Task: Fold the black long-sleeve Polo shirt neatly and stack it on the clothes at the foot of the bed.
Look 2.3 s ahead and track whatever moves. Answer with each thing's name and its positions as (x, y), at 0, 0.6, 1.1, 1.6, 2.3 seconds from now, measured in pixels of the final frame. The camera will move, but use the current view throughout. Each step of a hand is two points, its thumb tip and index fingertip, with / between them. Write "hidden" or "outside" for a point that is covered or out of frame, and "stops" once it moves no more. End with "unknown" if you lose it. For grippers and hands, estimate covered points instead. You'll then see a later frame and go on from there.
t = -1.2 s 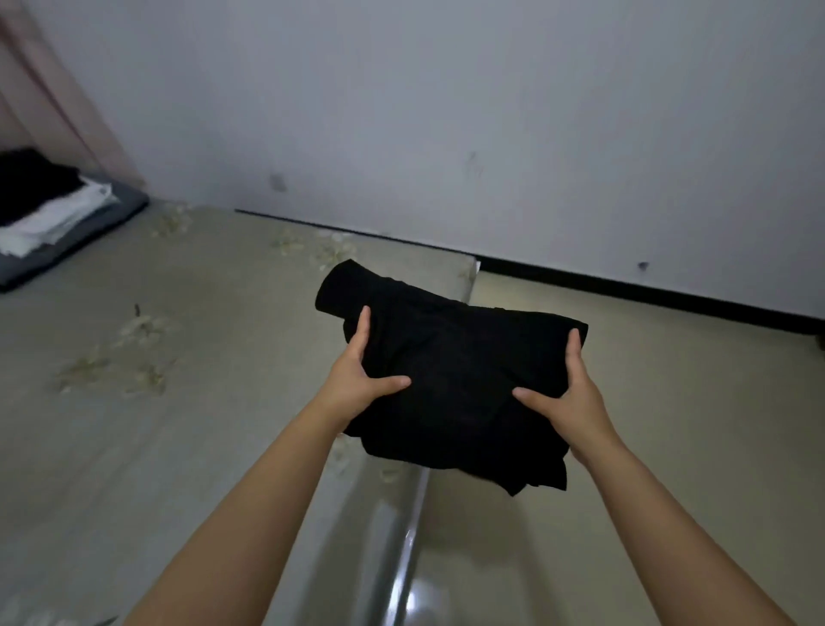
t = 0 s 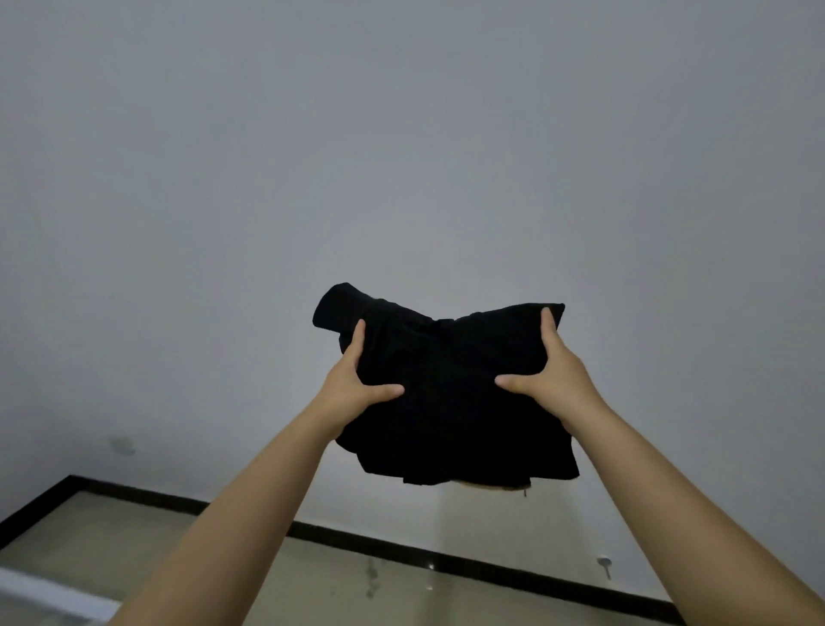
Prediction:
folded black polo shirt: (450, 395) (323, 302) (159, 280) (10, 304) outside
left hand: (403, 388)/(365, 315) (293, 307)/(245, 269) (127, 282)/(60, 247) outside outside
right hand: (495, 377)/(542, 304) (346, 283)/(353, 239) (182, 262)/(184, 224) (36, 283)/(27, 250) outside

